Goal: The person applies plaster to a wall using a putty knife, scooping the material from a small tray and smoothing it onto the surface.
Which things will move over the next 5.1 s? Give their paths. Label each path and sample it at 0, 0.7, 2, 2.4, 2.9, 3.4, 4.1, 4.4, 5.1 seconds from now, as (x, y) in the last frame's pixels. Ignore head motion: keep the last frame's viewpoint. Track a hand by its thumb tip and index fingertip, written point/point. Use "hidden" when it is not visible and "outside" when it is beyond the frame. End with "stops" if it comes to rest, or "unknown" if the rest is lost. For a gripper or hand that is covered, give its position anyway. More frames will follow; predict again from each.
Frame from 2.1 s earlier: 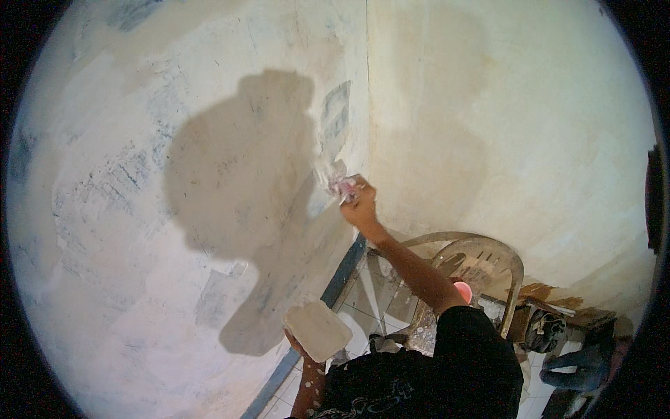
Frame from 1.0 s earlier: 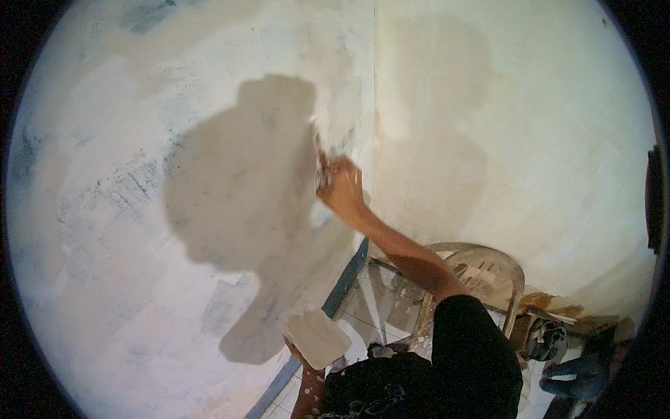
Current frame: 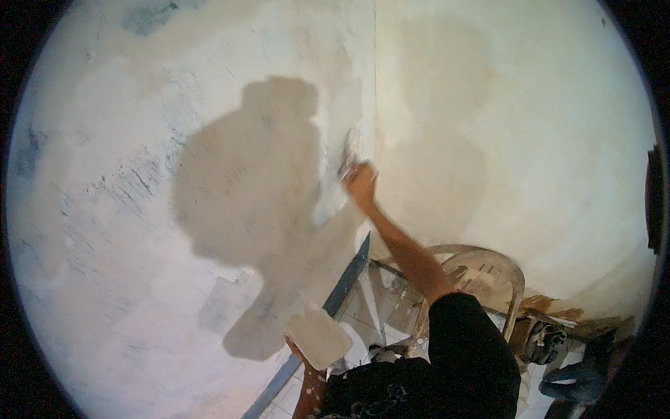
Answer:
red putty knife: (351, 157) (296, 225) (306, 171) (337, 39) (368, 40) (354, 52) (325, 74) (342, 102) (346, 127)
small rectangular plaster tray: (318, 337) (307, 345) (305, 348) (304, 349) (303, 339) (305, 340) (301, 350) stops
right hand: (333, 184)/(336, 176) (309, 232)/(302, 216) (324, 179)/(319, 168) (343, 52)/(351, 46) (369, 53)/(374, 53) (345, 72)/(353, 69) (329, 90)/(331, 83) (343, 109)/(345, 102) (348, 133)/(348, 132)

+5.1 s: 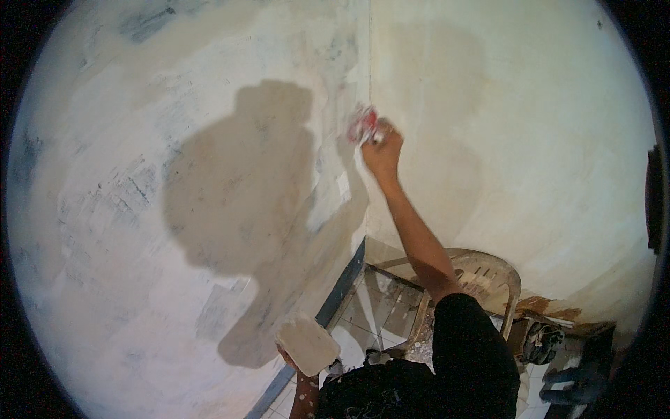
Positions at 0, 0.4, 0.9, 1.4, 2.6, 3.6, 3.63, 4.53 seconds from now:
red putty knife: (363, 125) (316, 204) (360, 161) (368, 174) (323, 192) (370, 153) (358, 161) (307, 270)
right hand: (366, 131)/(365, 130) (326, 212)/(326, 194) (366, 170)/(366, 164) (361, 187)/(360, 180) (329, 212)/(330, 202) (362, 167)/(366, 162) (351, 175)/(356, 168) (312, 274)/(312, 268)

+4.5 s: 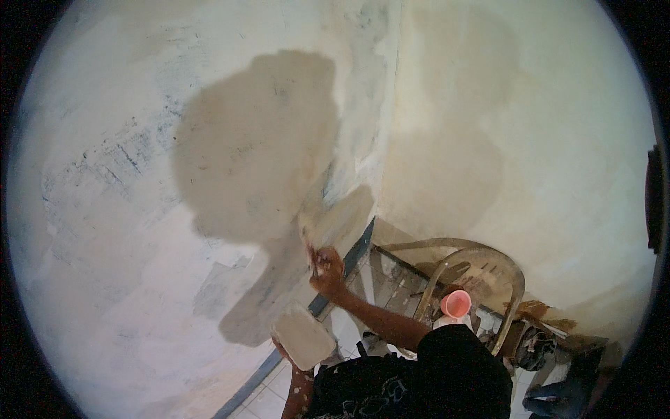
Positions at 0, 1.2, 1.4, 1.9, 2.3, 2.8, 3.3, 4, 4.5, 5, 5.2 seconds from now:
red putty knife: (310, 249) (319, 275) (368, 189) (352, 236) (307, 291) (359, 307) (378, 317) (388, 323) (370, 305) (364, 312) (372, 309)
small rectangular plaster tray: (304, 338) (297, 340) (297, 341) (289, 346) (296, 340) (343, 321) (368, 319) (363, 317) (344, 334) (344, 319) (350, 317)
left hand: (274, 339)/(291, 317) (265, 336)/(282, 317) (269, 333)/(289, 315) (262, 341)/(285, 322) (265, 330)/(287, 314) (308, 318)/(328, 301) (338, 317)/(354, 301) (332, 315)/(348, 300) (308, 331)/(325, 311) (309, 311)/(331, 292) (316, 309)/(340, 293)
right hand: (315, 254)/(316, 248) (316, 276)/(323, 261) (367, 212)/(369, 201) (345, 243)/(348, 234) (320, 303)/(317, 292) (378, 311)/(369, 302) (392, 321)/(392, 296) (395, 319)/(389, 312) (390, 298)/(378, 295) (376, 303)/(368, 294) (383, 304)/(376, 296)

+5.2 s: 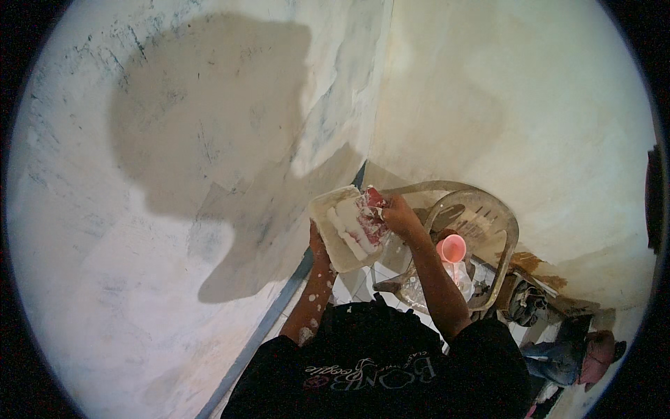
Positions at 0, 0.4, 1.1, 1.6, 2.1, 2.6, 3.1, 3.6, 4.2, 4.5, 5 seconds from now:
red putty knife: (362, 218) (364, 222) (367, 146) (336, 154) (330, 149) (333, 128) (346, 144) (372, 210) (396, 192) (397, 187) (350, 131)
small rectangular plaster tray: (342, 229) (344, 216) hidden hidden hidden hidden hidden (343, 220) (347, 226) (344, 225) (314, 249)
right hand: (373, 212)/(366, 206) (375, 219)/(370, 210) (382, 146)/(376, 140) (343, 166)/(341, 154) (336, 169)/(334, 153) (336, 151)/(337, 134) (357, 167)/(351, 151) (378, 204)/(372, 203) (413, 190)/(406, 186) (413, 183)/(406, 183) (354, 144)/(355, 131)

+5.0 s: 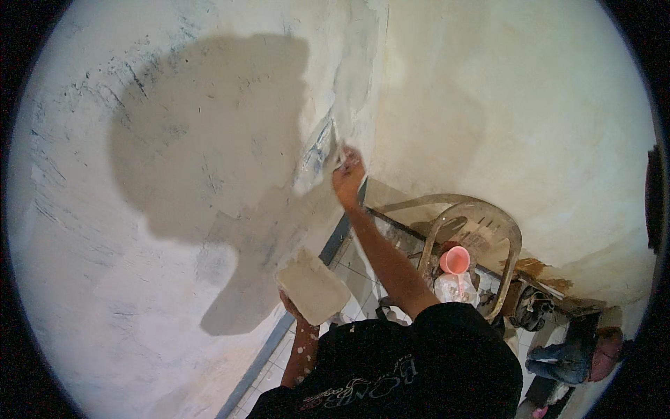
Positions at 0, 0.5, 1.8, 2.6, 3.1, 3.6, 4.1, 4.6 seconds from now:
red putty knife: (342, 155) (339, 156) (346, 201) (306, 187) (338, 168) (315, 185) (328, 172) (328, 180)
small rectangular plaster tray: (313, 288) (300, 293) (301, 299) (297, 304) (293, 305) (301, 315) (302, 315) (288, 315)
left hand: (281, 289)/(298, 266) (269, 294)/(284, 271) (269, 303)/(285, 277) (266, 302)/(288, 279) (260, 304)/(279, 282) (272, 317)/(287, 290) (268, 323)/(285, 291) (260, 320)/(278, 292)
right hand: (348, 169)/(348, 154) (335, 169)/(334, 160) (346, 206)/(345, 192) (312, 203)/(313, 191) (334, 184)/(336, 177) (318, 201)/(318, 185) (324, 194)/(325, 183) (329, 200)/(330, 188)

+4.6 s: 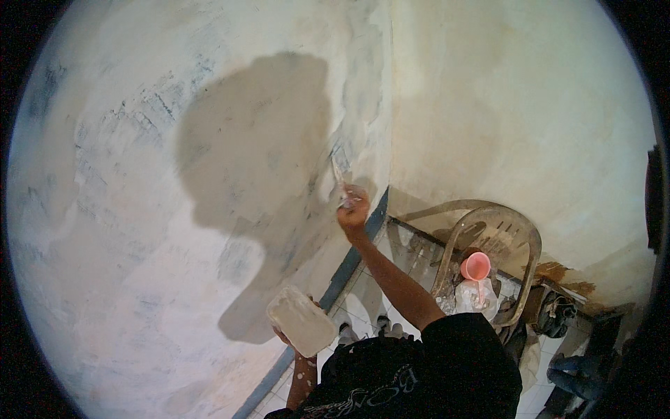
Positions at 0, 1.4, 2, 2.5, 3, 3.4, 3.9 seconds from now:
red putty knife: (342, 189) (335, 211) (352, 183) (341, 168) (364, 164) (307, 242) (314, 264)
small rectangular plaster tray: (301, 322) (296, 333) (296, 340) (303, 332) (301, 335) (299, 337) (297, 340)
left hand: (274, 325)/(293, 298) (266, 331)/(293, 305) (264, 336)/(290, 310) (270, 329)/(297, 306) unknown
right hand: (344, 208)/(344, 196) (343, 221)/(345, 215) (353, 192)/(357, 180) (334, 196)/(343, 179) (364, 182)/(364, 175) (319, 253)/(320, 241) (316, 272)/(316, 264)

